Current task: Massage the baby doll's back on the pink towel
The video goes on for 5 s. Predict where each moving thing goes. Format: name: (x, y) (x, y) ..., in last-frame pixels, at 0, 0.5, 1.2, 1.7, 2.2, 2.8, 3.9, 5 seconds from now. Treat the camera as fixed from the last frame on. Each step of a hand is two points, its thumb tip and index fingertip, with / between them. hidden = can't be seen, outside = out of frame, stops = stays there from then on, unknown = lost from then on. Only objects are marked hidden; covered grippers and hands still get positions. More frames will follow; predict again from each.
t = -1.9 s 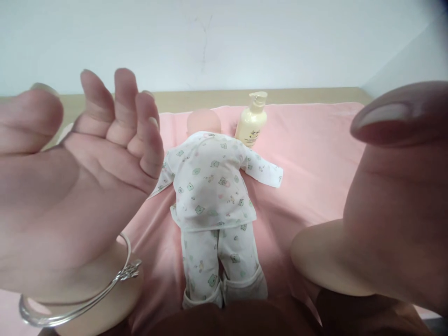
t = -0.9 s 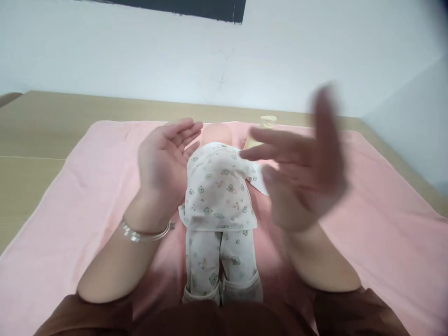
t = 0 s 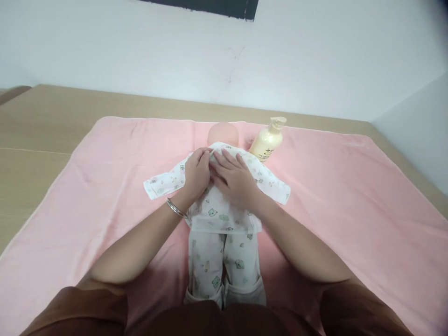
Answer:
left hand: (206, 153)/(215, 154) (208, 159)/(214, 152) (216, 169)/(211, 161) (216, 174)/(212, 163) (211, 163)/(212, 163) (212, 159)/(215, 161) (222, 171)/(221, 164) (205, 162)/(213, 152)
right hand: (215, 175)/(209, 160) (217, 176)/(220, 158) (224, 165)/(233, 154) (222, 162)/(232, 158) (220, 168)/(227, 157) (223, 171)/(227, 160) (226, 170)/(231, 154) (220, 171)/(219, 151)

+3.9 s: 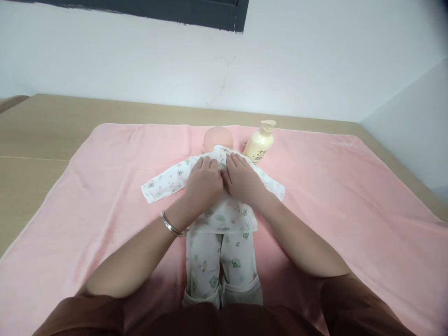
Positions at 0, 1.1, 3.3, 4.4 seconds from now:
left hand: (217, 172)/(217, 166) (201, 164)/(209, 155) (236, 144)/(239, 137) (204, 129)/(208, 128)
right hand: (222, 172)/(226, 156) (216, 173)/(214, 153) (281, 152)/(281, 121) (250, 147)/(260, 119)

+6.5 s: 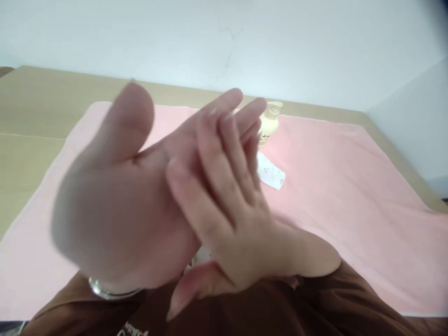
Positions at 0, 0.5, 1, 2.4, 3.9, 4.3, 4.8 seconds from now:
baby doll in white patterned pajamas: (204, 252) (204, 252) (204, 252) (219, 179) stops

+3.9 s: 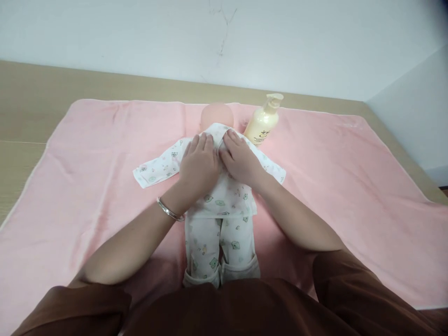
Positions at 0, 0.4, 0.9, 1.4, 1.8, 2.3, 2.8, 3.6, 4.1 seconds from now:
left hand: (214, 151)/(212, 137) (212, 150)/(214, 137) (212, 147)/(210, 134) (206, 143)/(207, 139) (214, 155)/(206, 147) (214, 154)/(203, 139) (206, 141)/(208, 141) (207, 148)/(206, 147) (213, 161)/(208, 144)
right hand: (222, 152)/(219, 138) (219, 160)/(219, 142) (220, 150)/(222, 131) (213, 164)/(217, 143) (220, 148)/(232, 131) (223, 148)/(230, 134) (216, 159)/(221, 139) (216, 162)/(220, 142) (224, 148)/(227, 131)

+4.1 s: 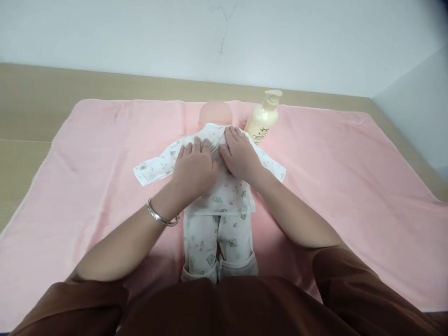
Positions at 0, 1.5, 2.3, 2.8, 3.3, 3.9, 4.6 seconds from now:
left hand: (211, 159)/(206, 142) (191, 134)/(191, 118) (193, 133)/(196, 119) (203, 138)/(205, 124) (221, 88)/(238, 95) (235, 76)/(258, 103) (193, 85)/(234, 90)
right hand: (222, 146)/(226, 129) (208, 161)/(203, 142) (204, 164)/(201, 144) (212, 151)/(205, 136) (256, 103)/(264, 69) (247, 111)/(245, 104) (242, 114)/(246, 100)

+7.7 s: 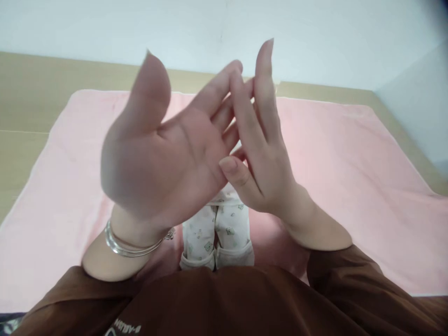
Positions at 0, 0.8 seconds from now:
left hand: (150, 53)/(254, 57) (133, 108)/(192, 20)

